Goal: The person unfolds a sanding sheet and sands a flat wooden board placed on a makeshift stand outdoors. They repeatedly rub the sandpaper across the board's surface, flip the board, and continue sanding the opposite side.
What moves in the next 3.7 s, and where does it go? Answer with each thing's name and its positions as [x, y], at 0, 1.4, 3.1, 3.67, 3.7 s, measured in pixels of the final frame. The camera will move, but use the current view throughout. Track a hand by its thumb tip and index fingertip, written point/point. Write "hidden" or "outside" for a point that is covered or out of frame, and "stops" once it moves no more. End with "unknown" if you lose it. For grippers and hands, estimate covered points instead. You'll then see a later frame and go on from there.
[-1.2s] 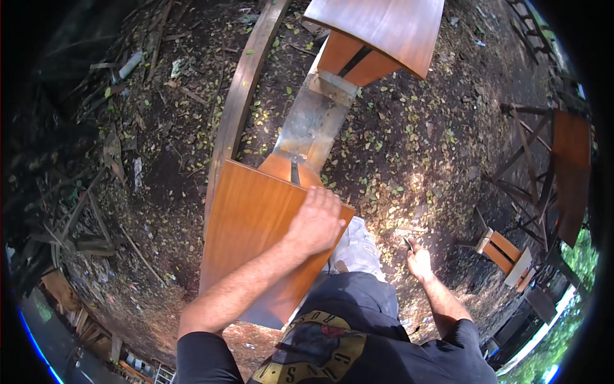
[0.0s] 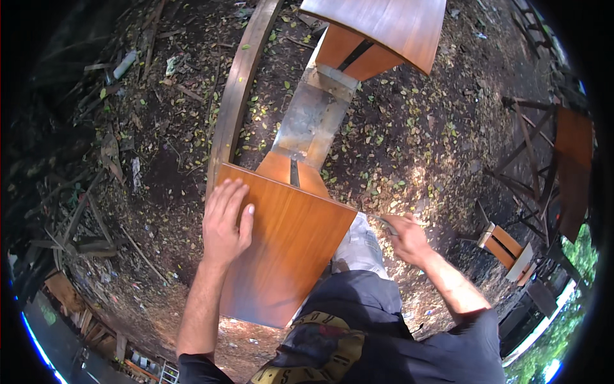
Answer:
small thin dark hand tool: [389, 226] [377, 213] [423, 246] [409, 237] [407, 235]
left hand: [247, 205]/[246, 188] [226, 172]/[220, 160] [344, 225]/[338, 200] [282, 192]/[277, 176] [266, 186]/[262, 171]
right hand: [395, 235]/[384, 216] [384, 224]/[380, 209] [424, 254]/[422, 244] [411, 242]/[409, 233] [411, 240]/[409, 231]

